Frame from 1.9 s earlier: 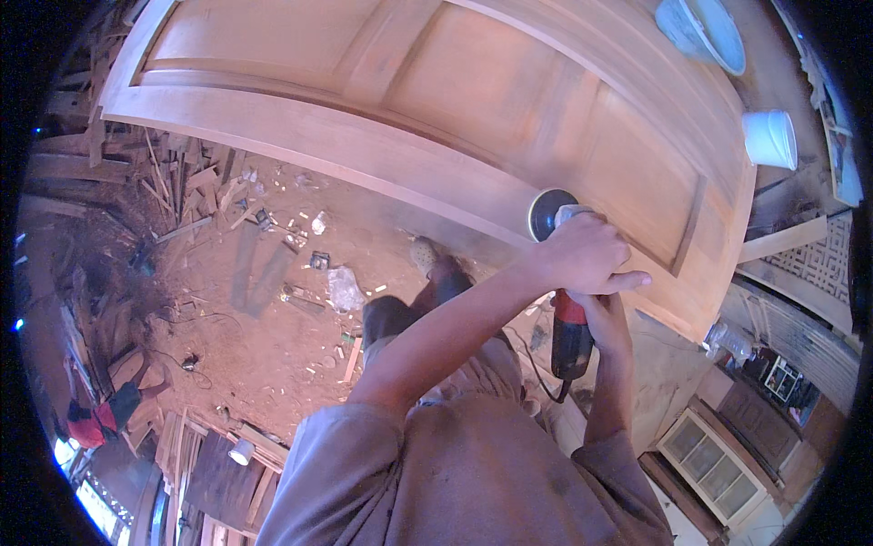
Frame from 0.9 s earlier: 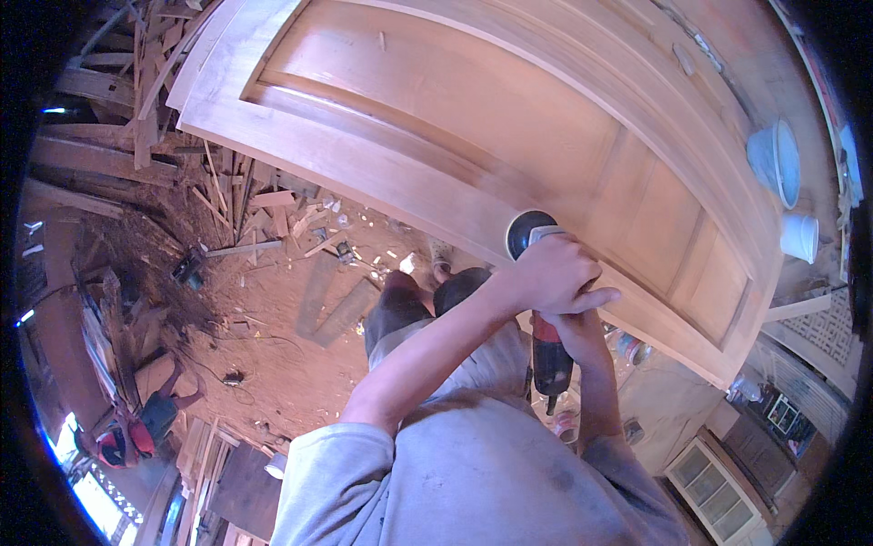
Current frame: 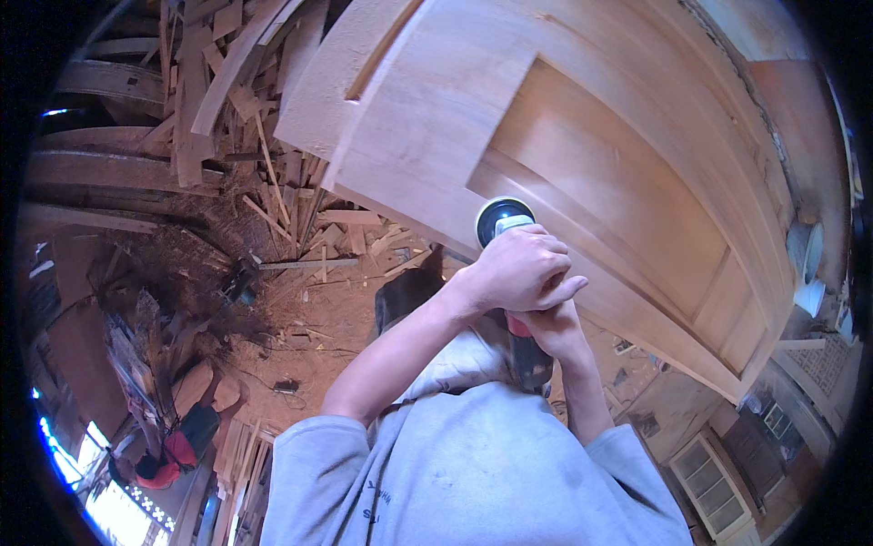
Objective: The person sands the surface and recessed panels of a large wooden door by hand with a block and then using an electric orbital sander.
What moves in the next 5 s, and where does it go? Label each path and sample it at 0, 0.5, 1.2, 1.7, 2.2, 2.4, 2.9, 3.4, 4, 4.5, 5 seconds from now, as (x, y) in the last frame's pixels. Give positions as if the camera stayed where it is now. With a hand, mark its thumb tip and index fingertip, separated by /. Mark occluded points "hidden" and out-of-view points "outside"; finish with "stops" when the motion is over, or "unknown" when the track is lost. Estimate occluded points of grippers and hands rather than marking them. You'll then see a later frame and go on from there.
red and black electric disc sander: (520, 295) (397, 234) (521, 250) (520, 223) (501, 198) (525, 156) (578, 50) (601, 9) (545, 12) (497, 128) (417, 167)
left hand: (579, 287)/(549, 278) (429, 197)/(403, 204) (575, 230)/(549, 222) (560, 193)/(530, 190) (526, 170)/(507, 174) (554, 123)/(536, 129) (604, 14)/(584, 19) outside outside (517, 88)/(499, 95) (418, 134)/(408, 141)
right hand: (506, 303)/(525, 274) (378, 243)/(397, 236) (526, 271)/(523, 235) (515, 254)/(514, 214) (496, 231)/(498, 197) (523, 187)/(527, 161) (574, 63)/(572, 53) (599, 5)/(598, 2) (538, 13)/(540, 9) (504, 156)/(501, 143) (411, 191)/(417, 162)

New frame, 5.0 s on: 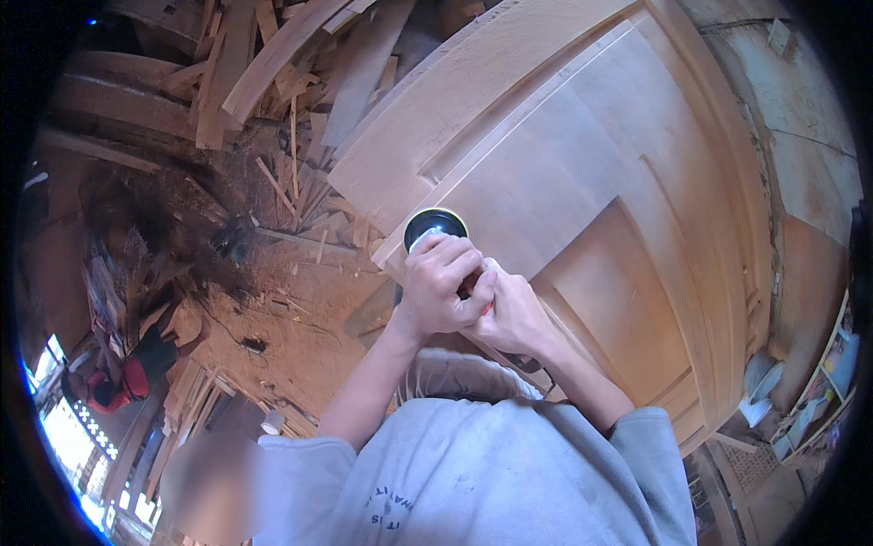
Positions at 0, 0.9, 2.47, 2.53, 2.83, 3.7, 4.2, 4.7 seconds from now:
red and black electric disc sander: (477, 292) (626, 146) (601, 225) (601, 224) (609, 230) (645, 297) (648, 303) (612, 239)
left hand: (492, 275)/(480, 273) (668, 111)/(648, 108) (638, 245)/(632, 226) (642, 242)/(633, 225) (657, 228)/(639, 224) (687, 309)/(671, 294) (689, 310)/(674, 290) (669, 221)/(649, 216)
right hand: (464, 307)/(472, 268) (619, 145)/(622, 139) (580, 211)/(592, 207) (580, 206)/(593, 204) (590, 207)/(599, 213) (644, 283)/(646, 278) (645, 284)/(647, 274) (609, 201)/(610, 207)

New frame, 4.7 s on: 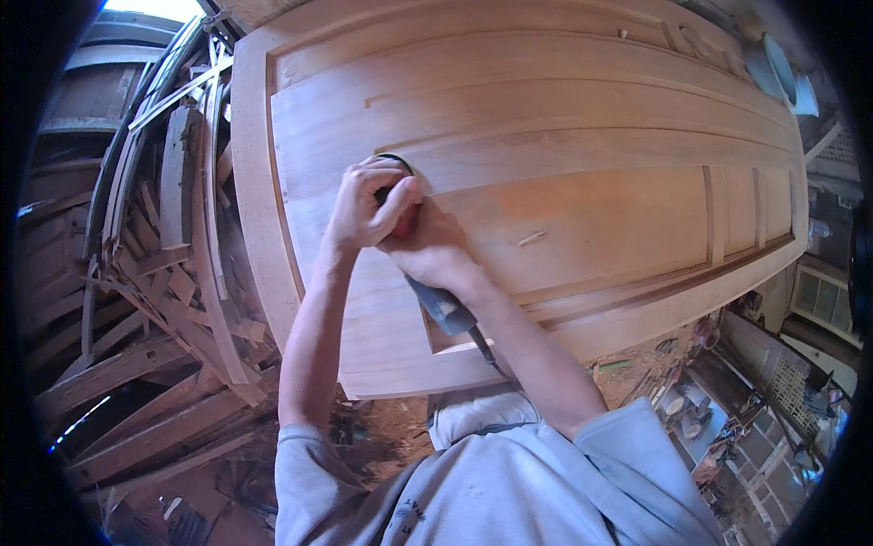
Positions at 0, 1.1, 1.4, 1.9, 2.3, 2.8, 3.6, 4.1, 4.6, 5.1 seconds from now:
red and black electric disc sander: (415, 248) (651, 205) (680, 202) (732, 196) (712, 203) (596, 214) (727, 198) (757, 196) (720, 198) (744, 194)
left hand: (417, 182)/(411, 196) (683, 163)/(655, 163) (711, 167)/(687, 165) (760, 175)/(739, 170) (741, 179)/(721, 175) (621, 159)/(597, 166) (753, 174)/(733, 170) (781, 181)/(764, 176) (740, 171)/(722, 167) (765, 173)/(748, 169)
right hand: (376, 236)/(409, 214) (638, 189)/(634, 178) (670, 184)/(665, 174) (734, 180)/(725, 172) (712, 185)/(703, 174) (571, 199)/(577, 187) (725, 184)/(715, 171) (758, 184)/(750, 173) (705, 188)/(698, 178) (738, 188)/(730, 172)

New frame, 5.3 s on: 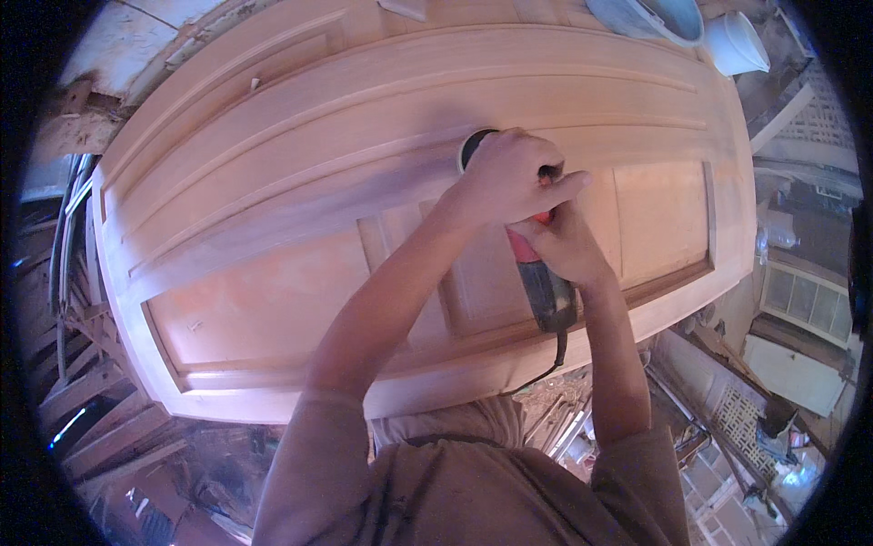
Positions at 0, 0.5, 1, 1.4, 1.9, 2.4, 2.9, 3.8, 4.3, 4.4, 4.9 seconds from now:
red and black electric disc sander: (525, 233) (649, 207) (596, 213) (547, 228) (676, 209) (713, 192) (733, 187) (584, 264) (752, 329) (754, 336) (793, 371)
left hand: (583, 185)/(540, 184) (696, 173)/(663, 164) (645, 168)/(605, 166) (581, 171)/(544, 170) (716, 175)/(686, 172) (743, 168)/(721, 162) (764, 171)/(743, 161) (546, 299)/(545, 273) (657, 309)/(654, 291) (660, 290)/(655, 271) (665, 281)/(662, 266)
right hand: (502, 215)/(517, 177) (644, 190)/(633, 175) (582, 194)/(577, 169) (520, 211)/(524, 190) (670, 187)/(657, 175) (715, 177)/(702, 168) (735, 171)/(724, 171) (582, 248)/(567, 243) (764, 324)/(751, 312) (767, 331)/(754, 321) (803, 372)/(799, 361)

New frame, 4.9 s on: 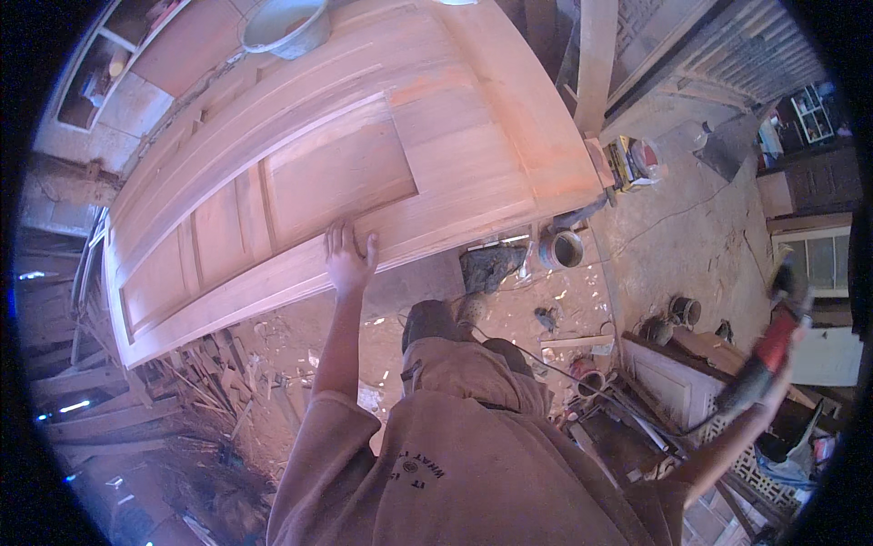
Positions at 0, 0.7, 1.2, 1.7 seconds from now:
red and black electric disc sander: (775, 341) (827, 287) (610, 140) (513, 100)
left hand: (371, 235)/(350, 218) (375, 237)/(353, 221) (368, 240)/(348, 223) (551, 78)/(547, 74)
right hand: (795, 335)/(787, 320) (846, 295)/(838, 276) (624, 117)/(613, 122) (515, 108)/(521, 100)

